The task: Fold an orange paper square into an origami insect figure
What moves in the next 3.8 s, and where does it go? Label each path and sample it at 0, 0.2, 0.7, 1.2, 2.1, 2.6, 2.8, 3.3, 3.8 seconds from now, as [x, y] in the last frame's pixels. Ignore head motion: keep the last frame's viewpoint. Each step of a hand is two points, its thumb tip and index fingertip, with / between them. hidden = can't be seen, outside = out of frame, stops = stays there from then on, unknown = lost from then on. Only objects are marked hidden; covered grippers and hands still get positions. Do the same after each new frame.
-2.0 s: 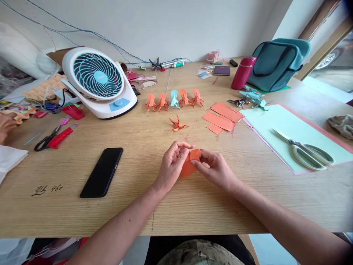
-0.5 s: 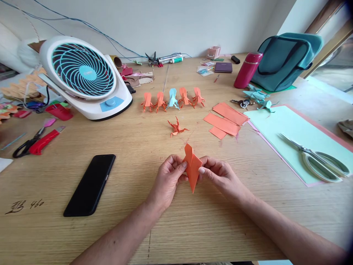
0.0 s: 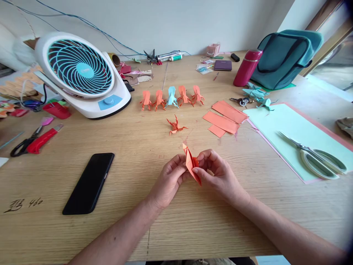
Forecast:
folded orange paper square: [191, 164] [192, 162] [188, 161] [190, 166] [193, 169] [192, 171] stops
left hand: [192, 162]/[194, 163] [188, 159]/[195, 160] [191, 165]/[188, 156] [185, 166]/[186, 146] [187, 165]/[188, 168] [188, 166]/[185, 174] [190, 166]/[187, 174] [193, 164]/[191, 172] [192, 163]/[189, 173]
right hand: [193, 167]/[198, 165] [195, 167]/[201, 163] [201, 161]/[198, 158] [199, 161]/[194, 161] [192, 169]/[194, 170] [194, 172]/[204, 178] [195, 171]/[202, 177] [194, 171]/[201, 176] [193, 171]/[199, 176]

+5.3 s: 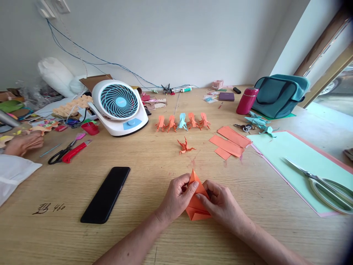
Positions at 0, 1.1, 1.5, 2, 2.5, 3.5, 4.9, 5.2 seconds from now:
folded orange paper square: [196, 197] [197, 197] [197, 198] [194, 194] [190, 190] stops
orange origami insect: [185, 148] [185, 148] [185, 148] [185, 148] [195, 139] [194, 140] [192, 146] [188, 150]
left hand: [198, 182]/[191, 192] [195, 179]/[188, 190] [196, 178]/[190, 190] [189, 171]/[187, 182] [184, 168]/[183, 177] stops
right hand: [199, 195]/[210, 201] [201, 195]/[210, 202] [200, 195]/[210, 203] [193, 154]/[191, 150] [197, 143]/[198, 148] [197, 145]/[199, 148] [195, 147]/[195, 152] [194, 150]/[194, 151]

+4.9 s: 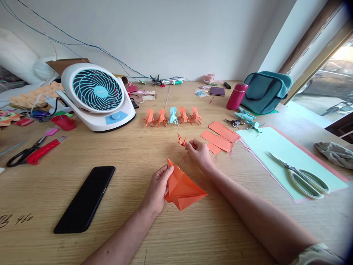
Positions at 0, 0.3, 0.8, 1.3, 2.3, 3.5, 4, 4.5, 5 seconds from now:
folded orange paper square: [183, 187] [182, 186] [183, 188] [182, 196] [193, 197] [193, 192] [190, 193] [190, 198] [191, 196]
left hand: [178, 166]/[173, 176] [177, 166]/[175, 174] [179, 169]/[178, 181] [183, 172]/[188, 174] [190, 192]/[195, 188] [192, 192]/[192, 196] [189, 191]/[191, 182] [188, 188]/[192, 190] [190, 185]/[194, 187]
right hand: [186, 143]/[186, 149] [185, 146]/[185, 147] [184, 180]/[190, 186] [189, 172]/[187, 171] [206, 188]/[203, 191] [200, 187]/[195, 183] [199, 188]/[188, 178] [202, 190]/[194, 182] [196, 195]/[192, 182]

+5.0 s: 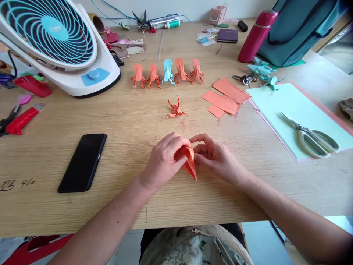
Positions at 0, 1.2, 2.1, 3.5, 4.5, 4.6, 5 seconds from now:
folded orange paper square: [188, 159] [186, 170] [181, 172] [193, 153] [195, 153] [196, 153] [198, 151]
left hand: [186, 149]/[190, 150] [181, 162]/[190, 169] [180, 162]/[180, 163] [195, 152]/[199, 153] [191, 150]/[194, 157] stops
right hand: [193, 158]/[190, 145] [200, 159]/[194, 163] [197, 158]/[192, 162] [199, 152]/[198, 155] [198, 153]/[199, 153] [200, 152]/[199, 155] [201, 152]/[200, 151]

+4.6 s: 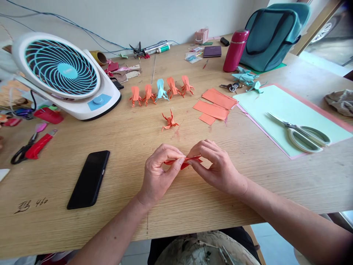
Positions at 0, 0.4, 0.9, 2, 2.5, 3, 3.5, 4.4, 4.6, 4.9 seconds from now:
folded orange paper square: [186, 160] [188, 158] [183, 152] [185, 149] [185, 152] [185, 156] [186, 158] stops
left hand: [182, 158]/[185, 163] [182, 158]/[184, 162] [175, 154]/[179, 156] [174, 154]/[182, 153] [173, 155]/[180, 152] [179, 156]/[181, 158] [179, 156]/[183, 156] [182, 158]/[187, 159] stops
right hand: [190, 159]/[189, 162] [191, 159]/[190, 158] [194, 152]/[196, 150] [195, 151]/[199, 145] [193, 152]/[197, 142] [189, 158]/[190, 158] [190, 158]/[189, 160] [195, 157]/[193, 155] [193, 159]/[191, 158] [192, 159]/[191, 158]

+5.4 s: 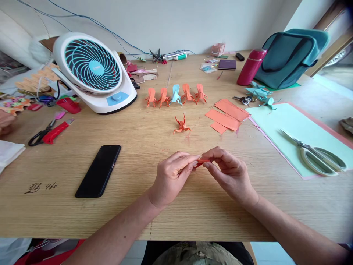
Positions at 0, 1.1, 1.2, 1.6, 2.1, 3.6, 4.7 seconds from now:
left hand: [194, 162]/[203, 159] [195, 162]/[199, 164] [196, 163]/[200, 164] [193, 160]/[195, 163] [195, 161]/[196, 163] [198, 161]/[196, 165] [193, 159]/[194, 161]

